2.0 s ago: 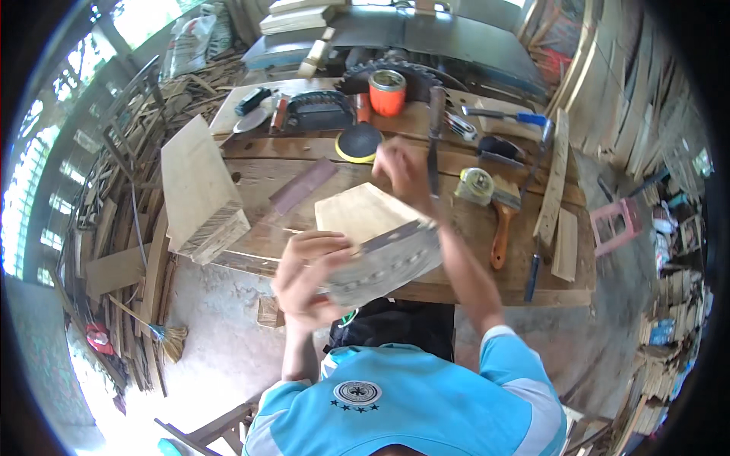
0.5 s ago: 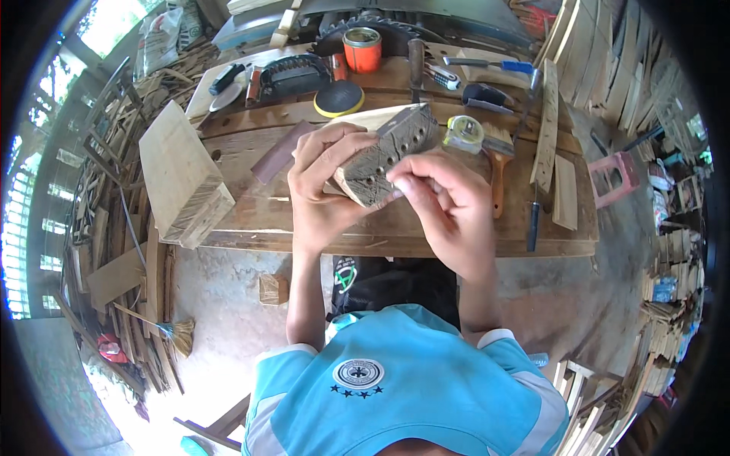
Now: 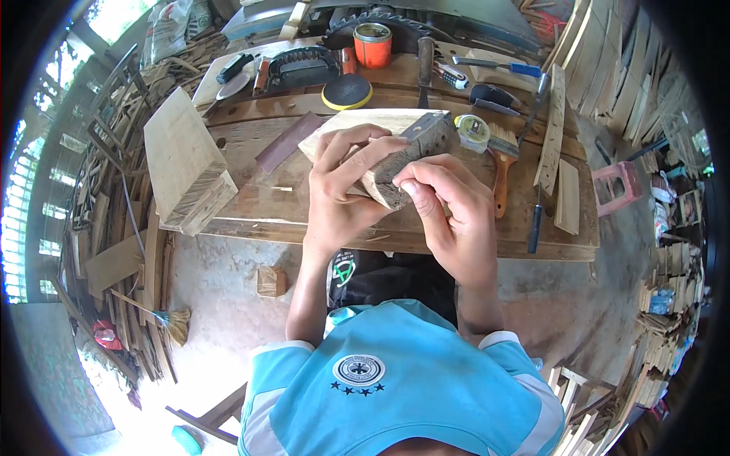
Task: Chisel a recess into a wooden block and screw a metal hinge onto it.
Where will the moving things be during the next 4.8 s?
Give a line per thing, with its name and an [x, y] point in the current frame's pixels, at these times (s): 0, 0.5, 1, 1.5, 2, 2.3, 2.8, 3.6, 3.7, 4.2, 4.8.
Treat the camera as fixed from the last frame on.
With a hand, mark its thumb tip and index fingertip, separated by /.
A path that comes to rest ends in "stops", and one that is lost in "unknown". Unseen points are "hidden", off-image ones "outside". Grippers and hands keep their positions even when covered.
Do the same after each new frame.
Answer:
wooden block with metal hinge: [376, 142] [380, 143] [379, 141] [379, 138] [383, 141] [381, 138] [382, 140] [383, 143] [383, 143] [386, 166] [390, 175]
small metal screw: hidden hidden [408, 180] [413, 181] [430, 182] [424, 182] [424, 181] hidden hidden hidden hidden
left hand: [405, 188]/[403, 144] [407, 186]/[410, 143] [407, 187]/[412, 142] [408, 184]/[416, 138] [411, 192]/[430, 143] [407, 192]/[427, 141] [405, 194]/[427, 145] [409, 194]/[432, 152] [406, 195]/[430, 153] [415, 225]/[445, 197] [436, 271]/[450, 257]
right hand: [409, 184]/[405, 173] [410, 185]/[410, 173] [415, 187]/[412, 172] [418, 189]/[416, 167] [434, 192]/[433, 173] [427, 190]/[428, 174] [427, 189]/[430, 171] [425, 185]/[437, 180] [419, 188]/[433, 188] [450, 221]/[451, 232] [449, 263]/[438, 271]

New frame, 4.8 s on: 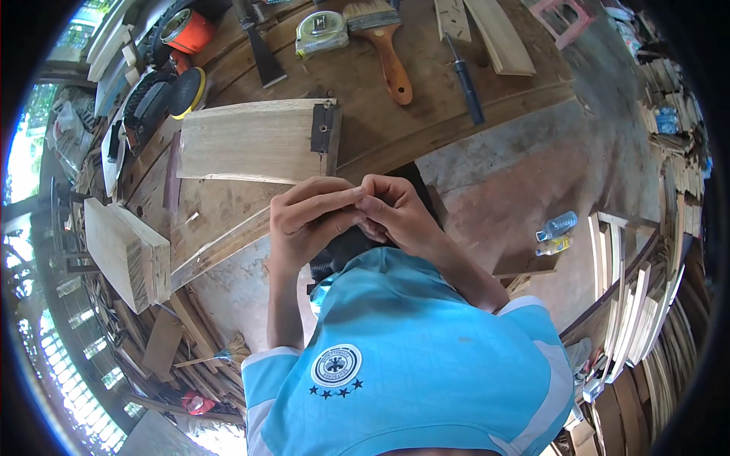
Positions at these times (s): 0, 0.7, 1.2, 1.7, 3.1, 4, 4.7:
dark-handled screwdriver: [464, 80] [388, 193] [383, 199] [391, 203] [385, 186] stops
small metal screw: hidden [326, 194] [326, 199] [334, 200] [326, 175] [332, 177] [335, 176]
left hand: [357, 213]/[359, 192] [313, 193]/[317, 180] [315, 204]/[317, 193] [320, 204]/[324, 194] [318, 184]/[332, 169] [299, 103]/[296, 95] [298, 104]/[295, 98]
right hand: [361, 200]/[359, 212] [417, 195]/[416, 167] [407, 213]/[402, 191] [412, 217]/[409, 198] [413, 209]/[399, 188] [415, 192]/[415, 179] [409, 180]/[409, 174]

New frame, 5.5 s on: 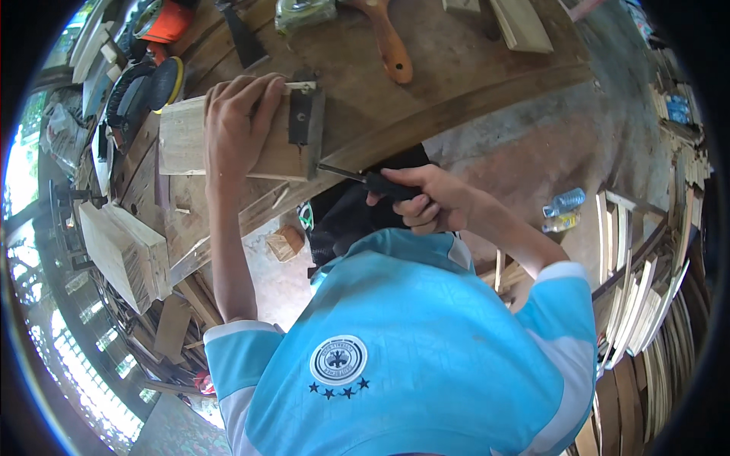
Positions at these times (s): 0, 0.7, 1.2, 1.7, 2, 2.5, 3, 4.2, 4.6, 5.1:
wooden block with metal hinge: [240, 132] [240, 129] [239, 133] [232, 144] [227, 138] stops
dark-handled screwdriver: [373, 182] [363, 181] [359, 182] [373, 183] [372, 178] [375, 176] [368, 191] [454, 139] [351, 115] [323, 118]
small metal screw: hidden hidden hidden hidden hidden hidden hidden hidden [231, 55] [252, 93]
left hand: [280, 85]/[279, 79] [270, 84]/[267, 77] [273, 87]/[272, 80] [282, 87]/[277, 94] [280, 78]/[273, 95] [279, 73]/[273, 91] [279, 80]/[273, 98] [160, 18]/[159, 17] [210, 58]/[215, 37] [237, 101]/[243, 80]
right hand: [383, 190]/[380, 169] [375, 178]/[355, 193] [369, 202]/[365, 165] [368, 192]/[369, 179] [376, 180]/[375, 205] [370, 178]/[378, 192] [367, 178]/[363, 199] [461, 140]/[436, 143] [364, 135]/[356, 90] [357, 141]/[321, 115]

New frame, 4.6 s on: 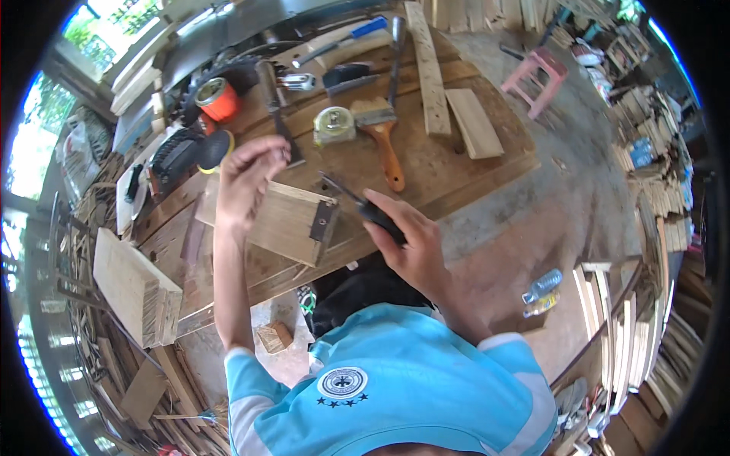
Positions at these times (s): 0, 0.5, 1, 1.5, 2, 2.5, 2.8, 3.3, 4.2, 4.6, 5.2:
dark-handled screwdriver: [366, 209] [349, 209] [354, 229] [360, 251] [366, 263] stops
small metal screw: [285, 154] [299, 185] [308, 212] [313, 231] [327, 250] [328, 249] [327, 248] [326, 253] stops
left hand: [270, 151]/[276, 136] [288, 188]/[295, 174] [298, 212]/[304, 203] [310, 235]/[319, 222] [284, 177]/[282, 168] [287, 176]/[284, 172] [288, 178]/[285, 178] [297, 182]/[289, 184] stops
right hand: [373, 223]/[371, 192] [367, 228]/[350, 206] [369, 246]/[352, 226] [372, 262]/[365, 247] [377, 275]/[370, 261] [369, 280]/[366, 262] [365, 277]/[369, 255] [367, 280]/[374, 268] stops

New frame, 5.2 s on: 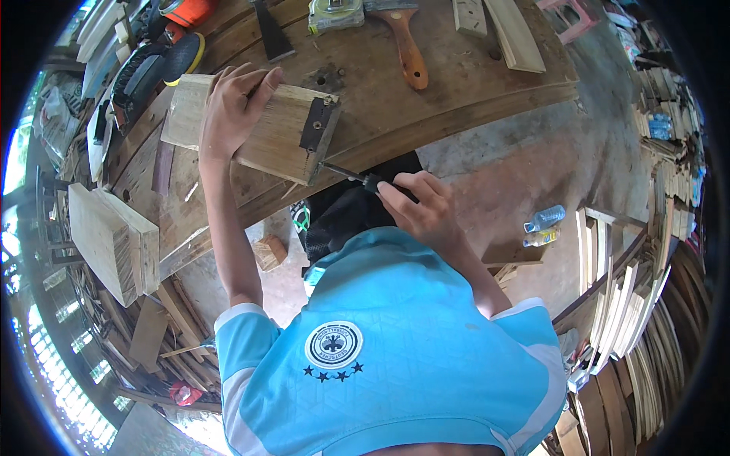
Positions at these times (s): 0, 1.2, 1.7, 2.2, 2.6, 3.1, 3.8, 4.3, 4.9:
dark-handled screwdriver: [371, 182] [360, 187] [365, 195] [357, 190] [361, 186] [355, 199] [357, 196] [369, 201] [364, 195]
right hand: [378, 196]/[385, 182] [363, 202]/[367, 174] [365, 206]/[359, 188] [353, 197]/[344, 181] [357, 202]/[355, 177] [354, 189]/[348, 198] [358, 188]/[348, 204] [359, 192]/[346, 202] [359, 175]/[340, 199]

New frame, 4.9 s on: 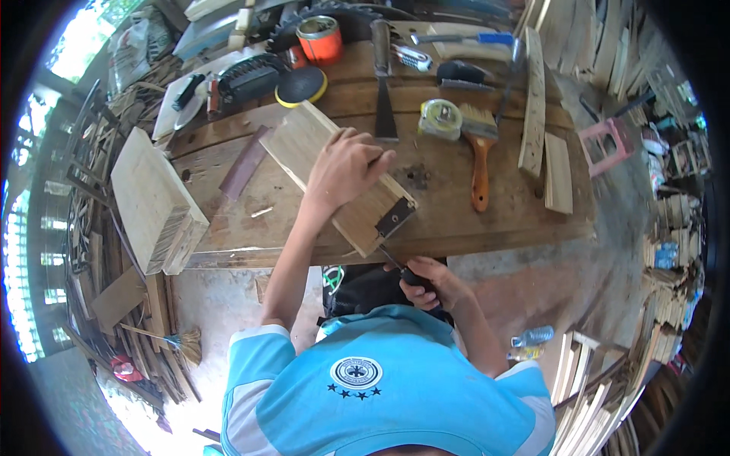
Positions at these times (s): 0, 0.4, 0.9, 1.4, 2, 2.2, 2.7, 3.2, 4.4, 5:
dark-handled screwdriver: [408, 277] [429, 287] [456, 283] [440, 241] [439, 244] [436, 254] [418, 265] [415, 265] [414, 263] [423, 259]
small metal screw: hidden hidden hidden [402, 195] [399, 217] [401, 227] [385, 239] [385, 237] hidden hidden
left hand: [391, 157]/[378, 160] [325, 23]/[328, 18] [310, 21]/[310, 19] [394, 192]/[406, 188] [392, 223]/[401, 215] [394, 228]/[405, 219] [370, 179]/[375, 172] [370, 179]/[373, 169] [387, 194]/[393, 174] [397, 195]/[400, 174]
right hand: [412, 260]/[386, 273] [428, 289]/[414, 280] [451, 290]/[441, 271] [438, 255]/[448, 225] [437, 264]/[433, 244] [432, 272]/[432, 253] [426, 282]/[421, 267] [418, 280]/[420, 268] [412, 276]/[416, 272] [426, 257]/[423, 261]

